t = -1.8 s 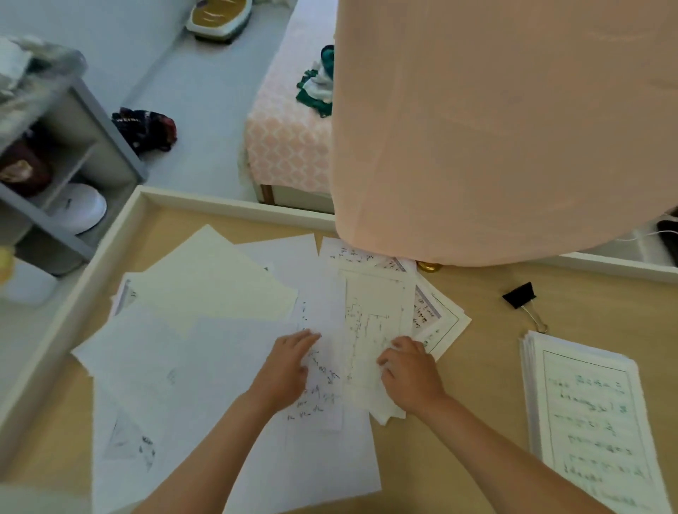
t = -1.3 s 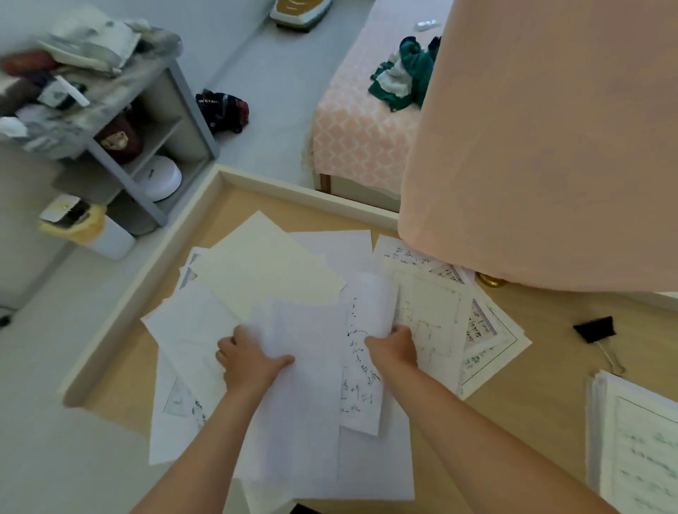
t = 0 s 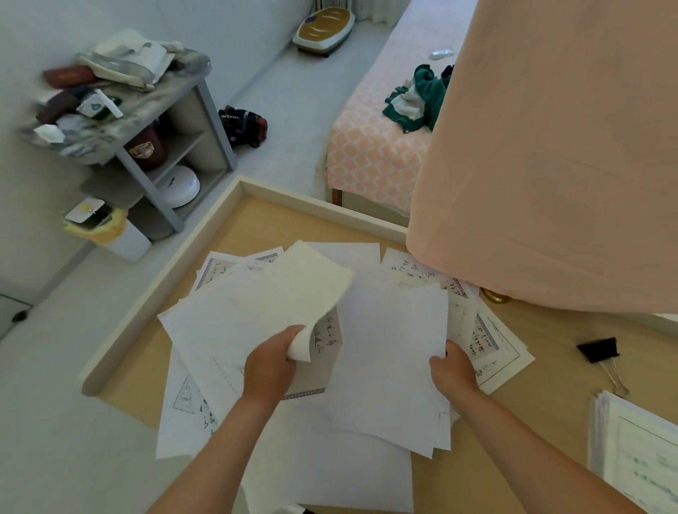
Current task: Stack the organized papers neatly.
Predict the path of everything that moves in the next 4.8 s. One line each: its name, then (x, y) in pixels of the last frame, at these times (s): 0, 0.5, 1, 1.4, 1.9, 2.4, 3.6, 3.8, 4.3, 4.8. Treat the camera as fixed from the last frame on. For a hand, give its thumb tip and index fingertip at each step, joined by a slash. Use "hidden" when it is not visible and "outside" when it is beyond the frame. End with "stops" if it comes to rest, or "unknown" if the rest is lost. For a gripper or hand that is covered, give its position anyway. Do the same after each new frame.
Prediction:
cream blank sheet: (300, 291) (401, 368) (400, 394) (430, 371) (424, 362) (472, 406) hidden hidden hidden hidden
white sheets with black handwriting: (390, 366) (329, 332) (347, 401) (373, 340) hidden hidden hidden hidden hidden hidden
beige bordered sheet with short poem: (318, 360) (318, 360) (318, 360) (335, 333) (333, 328) (416, 362) (504, 409) stops
bundle of white papers with blank top sheet: (344, 466) (344, 466) (344, 466) (344, 466) (344, 466) (344, 466) (422, 444) (478, 447) (326, 379) (204, 363)
left hand: (291, 350)/(307, 329) (369, 434)/(369, 373) (354, 352)/(334, 334) (307, 353)/(264, 333) (291, 337)/(296, 330) (370, 365)/(377, 354) (394, 349)/(392, 342) (400, 340)/(401, 330) (224, 388)/(195, 382) (197, 356)/(186, 352)
right hand: (440, 362)/(427, 353) (435, 373)/(431, 356) (443, 383)/(438, 364) (472, 351)/(476, 343) (467, 350)/(473, 342) (497, 382)/(493, 380) (445, 405)/(451, 369) (444, 389)/(443, 384) (357, 334)/(352, 324) (266, 332)/(275, 309)

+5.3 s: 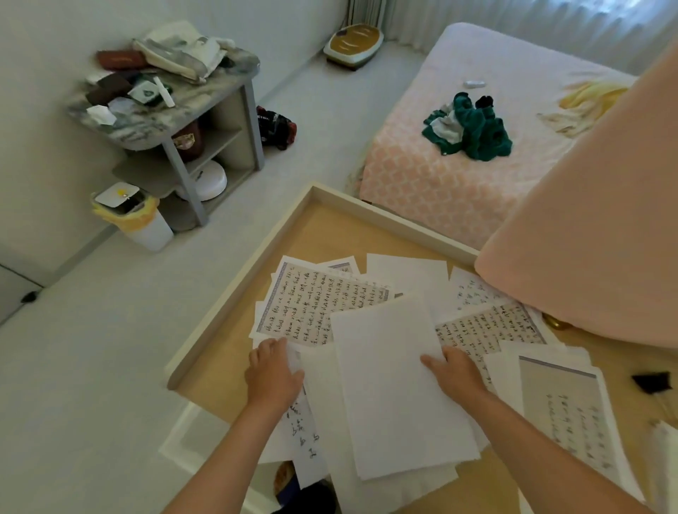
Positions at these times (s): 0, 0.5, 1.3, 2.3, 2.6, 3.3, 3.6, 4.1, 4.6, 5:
bundle of white papers with blank top sheet: (400, 387) (370, 422) (401, 415) (440, 407) (433, 405) (433, 404) (428, 387) (407, 380) (382, 366) (339, 376)
purple-bordered sheet with dense calligraphy: (316, 304) (316, 304) (316, 304) (327, 307) (327, 308) (319, 323) (319, 323) (319, 324) (314, 301) hidden
left hand: (301, 366)/(285, 336) (333, 396)/(318, 367) (336, 384)/(327, 369) (317, 370)/(316, 336) (312, 367)/(323, 336) (354, 362)/(351, 353) (354, 342)/(366, 336) (321, 320)/(301, 279) (290, 288)/(290, 285) (297, 348)/(296, 351)
right hand: (423, 356)/(426, 367) (394, 401)/(398, 392) (427, 391)/(425, 381) (472, 392)/(482, 395) (466, 395)/(471, 398) (458, 374)/(459, 363) (456, 354)/(458, 333) (436, 366)/(444, 357) (418, 363)/(423, 357) (371, 363)/(373, 348)

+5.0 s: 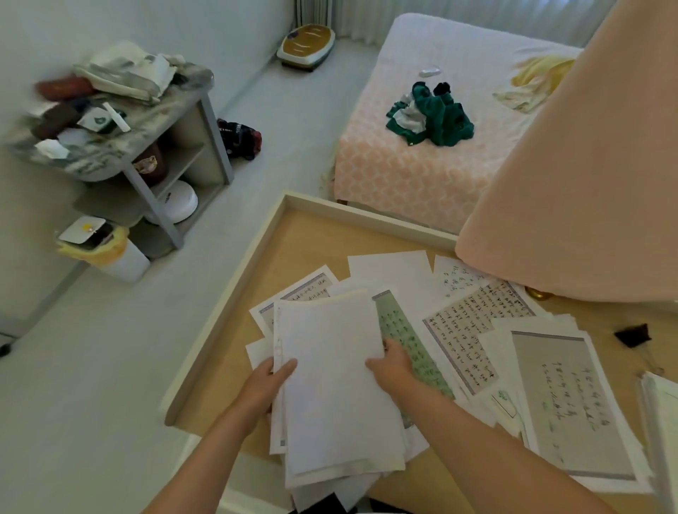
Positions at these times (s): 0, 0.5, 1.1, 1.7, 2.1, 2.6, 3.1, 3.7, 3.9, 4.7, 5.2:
bundle of white papers with blank top sheet: (339, 382) (384, 376) (399, 375) (389, 371) (373, 375) (365, 374) (368, 372) (362, 293) (369, 292) (385, 272) hidden
purple-bordered sheet with handwritten paragraphs: (297, 297) (297, 297) (297, 297) (313, 336) (298, 313) (302, 302) (271, 320) (367, 371) (364, 373) (390, 365) (531, 384)
left hand: (293, 362)/(292, 364) (337, 376)/(339, 358) (371, 356)/(339, 361) (300, 354)/(267, 345) (308, 336)/(281, 332) (305, 341)/(286, 340) (262, 315)/(269, 311) (331, 343)/(328, 331) (333, 353)/(315, 336) (352, 332)/(321, 305) (450, 334)/(446, 322)
right hand: (369, 364)/(369, 348) (405, 356)/(403, 341) (429, 359)/(425, 336) (419, 350)/(415, 335) (402, 353)/(400, 339) (357, 375)/(346, 347) (363, 368)/(353, 341) (420, 331)/(399, 334) (405, 353)/(420, 340) (413, 349)/(415, 339) (546, 387)/(549, 370)

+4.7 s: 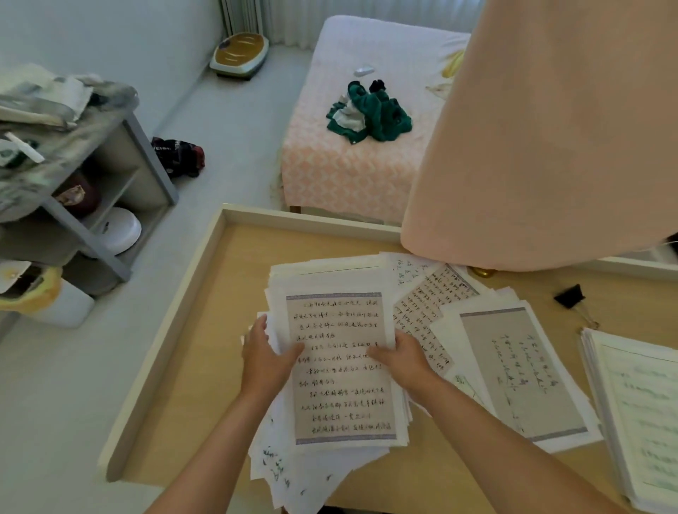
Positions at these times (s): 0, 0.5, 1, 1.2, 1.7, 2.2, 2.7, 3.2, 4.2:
purple-bordered sheet with handwritten paragraphs: (341, 368) (472, 363) (479, 356) (484, 353) (457, 382) hidden hidden hidden hidden
purple-bordered sheet with bold calligraphy: (429, 309) (403, 320) (404, 321) (415, 314) (392, 348) (417, 383) (426, 351) (455, 321) (511, 380)
left hand: (303, 341)/(269, 318) (403, 324)/(399, 313) (417, 329)/(402, 323) (427, 319)/(422, 312) (386, 385)/(376, 376) (391, 421)/(381, 436) (410, 357)/(367, 331) (469, 325)/(457, 308) (494, 360)/(485, 352)
right hand: (366, 347)/(368, 336) (497, 360)/(499, 343) (503, 351)/(501, 342) (505, 351)/(502, 338) (468, 372)/(463, 361) (483, 348)/(453, 362) (478, 378)/(474, 357) (497, 339)/(509, 304) (578, 362)/(572, 342)

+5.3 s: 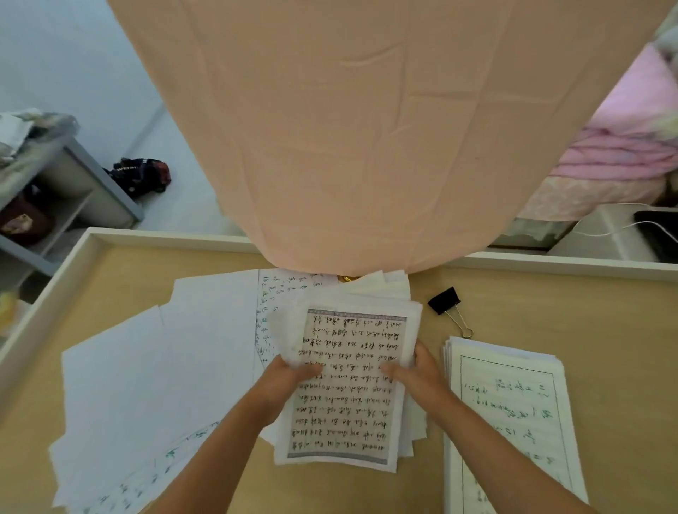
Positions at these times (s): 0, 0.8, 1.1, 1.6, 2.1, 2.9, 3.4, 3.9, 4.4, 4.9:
purple-bordered sheet with bold calligraphy: (347, 384) (327, 367) (323, 392) (343, 449) (363, 458) (352, 353) (349, 345) (348, 350) (452, 417) (501, 437)
left hand: (325, 367)/(326, 357) (286, 341)/(281, 328) (289, 354)/(262, 316) (284, 373)/(279, 351) (321, 443)/(324, 426) (312, 356)/(286, 325) (301, 346)/(273, 327) (286, 335)/(281, 312) (408, 380)/(411, 364) (505, 446)/(483, 411)
right hand: (382, 367)/(390, 343) (359, 358)/(363, 339) (353, 371)/(370, 332) (371, 363)/(378, 347) (380, 396)/(386, 394) (371, 370)/(388, 341) (388, 368)/(390, 333) (382, 373)/(383, 348) (510, 414)/(517, 392) (574, 464)/(573, 423)

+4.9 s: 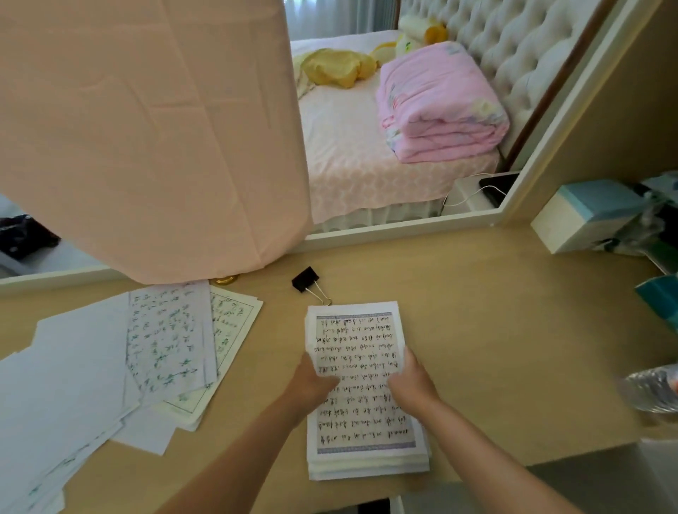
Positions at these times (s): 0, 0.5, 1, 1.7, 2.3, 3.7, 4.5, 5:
purple-bordered sheet with bold calligraphy: (362, 382) (362, 361) stops
bunch of large white sheets: (53, 397) (53, 397) (53, 397) (57, 425) (95, 403) (88, 397) (160, 399) (161, 394)
white sheet with green handwriting: hidden hidden hidden outside outside outside (45, 502) (34, 498)
left hand: (339, 380)/(326, 359) (275, 341)/(259, 323) (84, 387)/(73, 362) outside outside outside (1, 496)/outside outside
right hand: (395, 379)/(400, 349) (319, 343)/(315, 329) (176, 353)/(184, 339) (48, 403)/(68, 372) (100, 364)/(137, 339) (74, 394)/(97, 369) (152, 390)/(150, 375) (154, 393)/(154, 382)

